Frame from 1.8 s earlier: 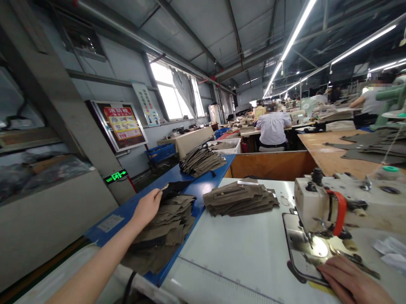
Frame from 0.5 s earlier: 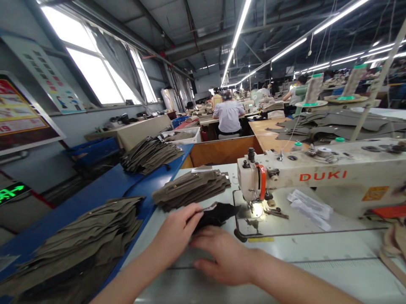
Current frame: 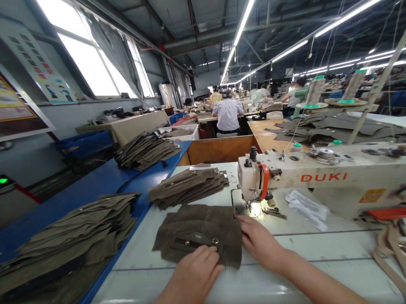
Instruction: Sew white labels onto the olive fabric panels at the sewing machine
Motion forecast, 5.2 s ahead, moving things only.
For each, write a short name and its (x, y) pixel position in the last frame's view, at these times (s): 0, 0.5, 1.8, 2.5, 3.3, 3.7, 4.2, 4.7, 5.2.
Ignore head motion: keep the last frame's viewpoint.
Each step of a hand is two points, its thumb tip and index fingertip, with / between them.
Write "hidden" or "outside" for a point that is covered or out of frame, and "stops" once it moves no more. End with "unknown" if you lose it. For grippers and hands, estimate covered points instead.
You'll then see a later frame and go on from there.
olive fabric panel with zipper: (198, 235) (193, 237) (199, 227) (202, 229) (201, 229) (201, 228) (202, 228) (206, 224) (207, 223)
white label strip: hidden hidden (310, 204) (257, 230) (232, 212) (234, 213) (235, 214) (233, 208) (235, 207)
left hand: (216, 258)/(221, 260) (226, 232)/(226, 216) (241, 231)/(239, 213) (241, 227)/(248, 227) (242, 225)/(246, 228) (242, 224)/(247, 227) (245, 228)/(250, 227) (245, 225)/(250, 215) (246, 226)/(252, 215)
right hand: (240, 233)/(228, 223) (240, 278)/(231, 250) (316, 215)/(312, 220) (260, 231)/(257, 235) (257, 267)/(245, 242) (257, 268)/(245, 242) (257, 237)/(248, 229) (255, 220)/(250, 219) (255, 218)/(252, 219)

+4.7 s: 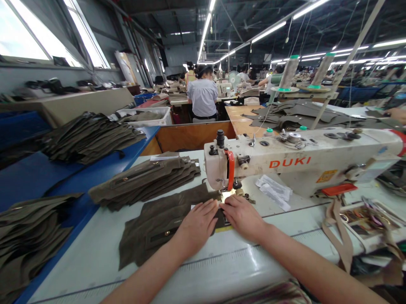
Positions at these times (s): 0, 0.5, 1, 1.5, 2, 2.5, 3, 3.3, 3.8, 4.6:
olive fabric panel with zipper: (170, 223) (172, 221) (173, 217) (173, 217) (168, 219) (149, 274) (101, 138) (144, 173) (138, 174) (138, 174)
olive fabric panel with zipper: (27, 214) (27, 214) (27, 214) (27, 214) (27, 214) (27, 214) (27, 214) (27, 214) outside outside
white label strip: (195, 207) (197, 207) (198, 203) (196, 202) (192, 202) (164, 154) stops
left hand: (215, 218)/(220, 206) (216, 218)/(222, 206) (217, 214)/(223, 204) (217, 212)/(222, 202) (212, 214)/(218, 203) outside/(166, 270) (109, 164)/(119, 148) (154, 186)/(152, 169) outside/(3, 233) (37, 219)/(56, 211)
right hand: (224, 211)/(220, 210) (225, 209)/(222, 210) (225, 207)/(223, 208) (226, 208)/(223, 208) (227, 211)/(225, 212) (226, 225)/(220, 222) (225, 230)/(221, 222) (225, 227)/(221, 221) stops

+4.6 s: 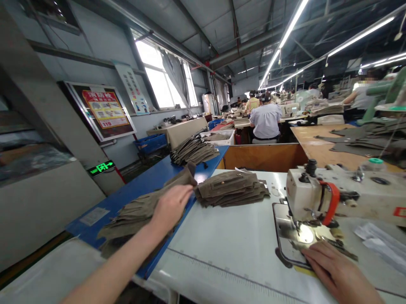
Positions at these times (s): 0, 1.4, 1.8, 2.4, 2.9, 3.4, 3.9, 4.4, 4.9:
olive fabric panel with zipper: (166, 193) (248, 231) (249, 231) (248, 232) (256, 239) (250, 237) (251, 234) stops
white label strip: hidden (387, 242) (386, 241) (392, 244) (332, 280) (286, 239) (276, 233) (280, 235) (273, 233)
left hand: (190, 194)/(193, 192) (287, 258)/(285, 232) (286, 258)/(285, 233) (285, 259)/(284, 234) (309, 263)/(325, 257) (273, 234)/(281, 239) (287, 244)/(293, 251) (288, 245)/(295, 253) (292, 254)/(300, 251)
right hand: (307, 259)/(300, 253) outside outside/(405, 268) outside (336, 268)/(336, 277) (310, 294)/(294, 264) (308, 301)/(291, 268) (309, 301)/(292, 268) (309, 264)/(297, 253)

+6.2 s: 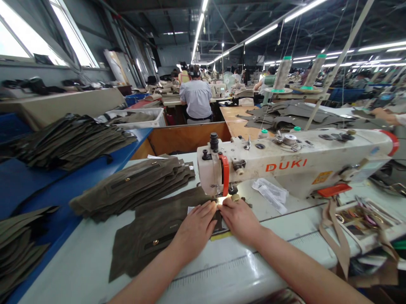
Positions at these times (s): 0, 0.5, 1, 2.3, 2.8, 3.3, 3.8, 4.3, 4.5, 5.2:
olive fabric panel with zipper: (162, 230) (164, 229) (150, 242) (128, 181) stops
olive fabric panel with zipper: (18, 225) (18, 225) (18, 225) (18, 225) outside hidden (111, 291) (134, 266) (141, 254) (146, 246)
white label strip: (193, 210) (193, 207) (184, 218) (156, 152) hidden hidden hidden hidden hidden hidden
left hand: (214, 220)/(219, 208) (214, 215)/(218, 205) (206, 227)/(212, 213) (138, 189)/(138, 176) outside outside (194, 269)/(195, 260) (199, 242)/(201, 219) (201, 238)/(203, 215) (203, 236)/(203, 211)
right hand: (221, 212)/(219, 213) (221, 213)/(220, 214) (223, 218)/(221, 221) unknown

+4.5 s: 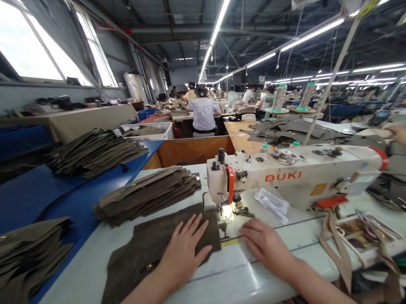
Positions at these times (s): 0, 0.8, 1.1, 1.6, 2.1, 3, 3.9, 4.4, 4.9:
olive fabric panel with zipper: (159, 250) (164, 243) (163, 248) (156, 251) (160, 249) (166, 243) (167, 243) (176, 231) (177, 232)
white label strip: hidden (269, 201) (266, 201) (203, 230) (205, 225) (204, 226) (195, 227) (197, 216) (199, 219)
left hand: (207, 245)/(208, 223) (208, 244)/(209, 220) (211, 243)/(218, 221) (188, 231)/(197, 229) (207, 230)/(212, 235) (211, 229)/(218, 231) (213, 238)/(220, 226) (215, 225)/(221, 216) (217, 229)/(224, 219)
right hand: (246, 236)/(238, 234) (278, 209)/(274, 214) (268, 214)/(267, 220) (226, 245)/(216, 239) (221, 291)/(210, 254) unknown

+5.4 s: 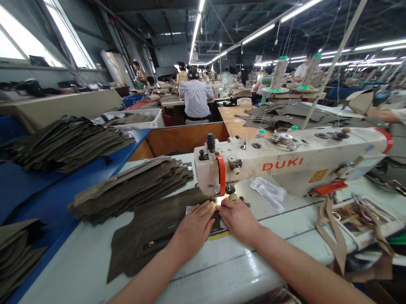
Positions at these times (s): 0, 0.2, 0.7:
olive fabric panel with zipper: (159, 231) (159, 230) (162, 222)
left hand: (211, 219)/(218, 208) (211, 219)/(218, 209) (210, 210)/(214, 202)

